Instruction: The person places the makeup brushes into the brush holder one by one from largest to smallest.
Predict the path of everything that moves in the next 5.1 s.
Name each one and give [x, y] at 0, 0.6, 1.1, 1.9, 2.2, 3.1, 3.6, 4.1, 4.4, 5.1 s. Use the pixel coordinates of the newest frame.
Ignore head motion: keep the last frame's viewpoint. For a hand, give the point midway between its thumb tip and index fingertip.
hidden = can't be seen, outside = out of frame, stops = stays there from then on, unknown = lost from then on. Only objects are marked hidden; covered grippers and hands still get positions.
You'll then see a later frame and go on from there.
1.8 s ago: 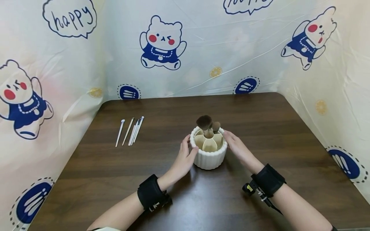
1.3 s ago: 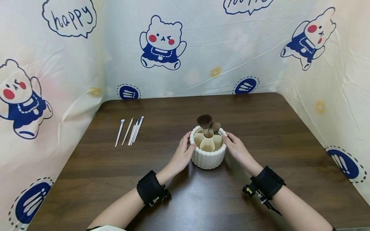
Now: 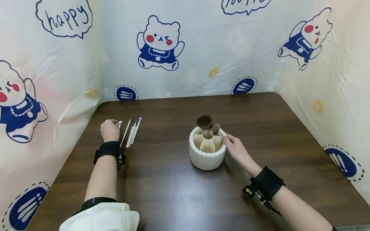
lavender angled makeup brush: [119, 126] [120, 127] [120, 127] [122, 122] [128, 106] [193, 113] [200, 119] [203, 128] stops
left hand: [111, 122] [112, 129] [114, 130] [114, 123] [120, 106] [186, 104] [195, 120] [197, 131] [197, 132] [196, 136]

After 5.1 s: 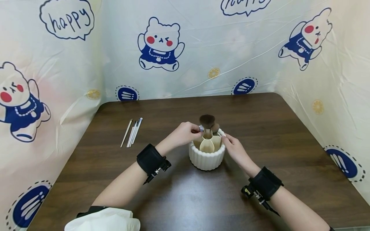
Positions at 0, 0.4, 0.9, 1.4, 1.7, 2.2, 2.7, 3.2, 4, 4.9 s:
lavender angled makeup brush: [202, 130] [202, 129] [201, 129] [195, 129] stops
cream makeup brush with brown bristles: [127, 133] [127, 133] [127, 133] [127, 133] [127, 133] [127, 133] [127, 133] [129, 125] [128, 115] [185, 101]
left hand: [196, 136] [194, 137] [194, 138] [192, 134] [172, 113] [121, 102] [118, 119] [122, 126] [123, 115] [177, 97]

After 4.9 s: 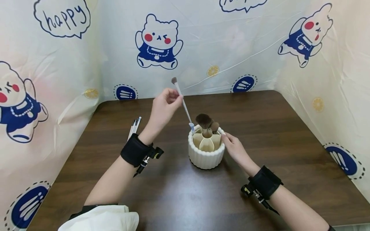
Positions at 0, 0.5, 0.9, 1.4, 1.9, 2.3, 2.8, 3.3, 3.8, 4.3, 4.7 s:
cream makeup brush with brown bristles: [183, 101] [191, 115] [193, 121] [196, 126] [198, 128] stops
left hand: [176, 96] [186, 115] [188, 125] [191, 128] [193, 132] [194, 133] [195, 134] [193, 131] [151, 97] [132, 116] [132, 125]

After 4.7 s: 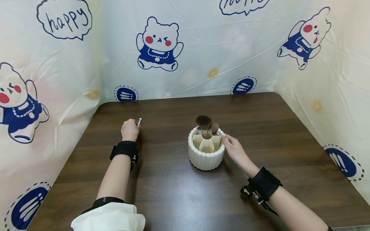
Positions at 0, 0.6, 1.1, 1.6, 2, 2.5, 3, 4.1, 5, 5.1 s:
slim lavender makeup brush: [138, 125] [139, 126] [145, 125] [159, 112] [181, 113] [197, 132] [202, 135] stops
left hand: [132, 126] [132, 129] [138, 127] [153, 108] [178, 111] [194, 133] [197, 141] [197, 147] [198, 143] [198, 142]

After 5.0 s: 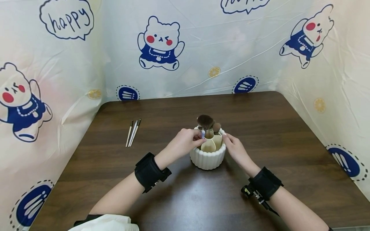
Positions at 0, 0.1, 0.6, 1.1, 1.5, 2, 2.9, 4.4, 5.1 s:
left hand: [199, 142] [199, 141] [196, 142] [196, 143] [193, 135] [188, 139] [185, 139] [184, 135] [184, 134]

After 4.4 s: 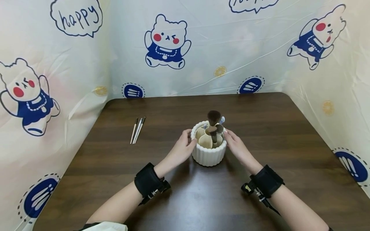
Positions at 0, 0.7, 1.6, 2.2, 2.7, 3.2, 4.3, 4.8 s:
thin makeup brush with dark tip: [140, 130] [140, 130] [142, 125] [144, 122] [143, 123] [146, 126] [175, 99] [197, 107]
left hand: [189, 134] [189, 133] [141, 117] [137, 124] [136, 126] [139, 128] [169, 95] [190, 104]

